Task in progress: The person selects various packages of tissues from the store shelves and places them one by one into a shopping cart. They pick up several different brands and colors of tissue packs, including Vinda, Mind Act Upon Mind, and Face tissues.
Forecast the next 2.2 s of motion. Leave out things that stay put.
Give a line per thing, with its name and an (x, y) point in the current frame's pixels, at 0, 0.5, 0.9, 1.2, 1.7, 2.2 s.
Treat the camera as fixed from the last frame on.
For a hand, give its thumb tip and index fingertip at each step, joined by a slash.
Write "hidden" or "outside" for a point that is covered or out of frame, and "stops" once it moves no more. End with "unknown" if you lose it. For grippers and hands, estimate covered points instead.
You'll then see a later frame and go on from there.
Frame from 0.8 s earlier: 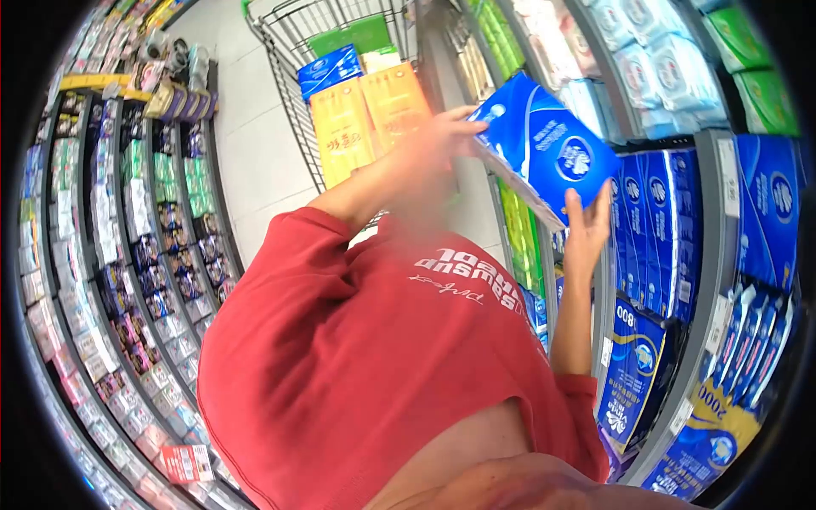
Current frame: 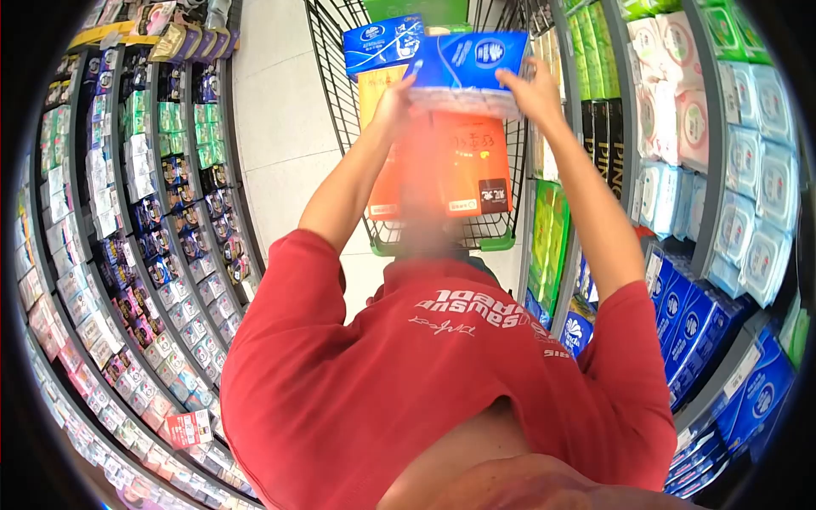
blue Vinda tissue pack: (467, 71) (455, 31) (468, 34) (475, 45) stops
left hand: (415, 77)/(424, 82) (430, 47)/(416, 41) (449, 63)/(439, 43) (457, 72)/(450, 53) (460, 78)/(447, 59) (432, 57)/(422, 34)
right hand: (499, 74)/(529, 60) (473, 50)/(490, 35) (487, 124)/(492, 116) (506, 219)/(507, 211) (482, 182)/(512, 170) (492, 193)/(505, 172)

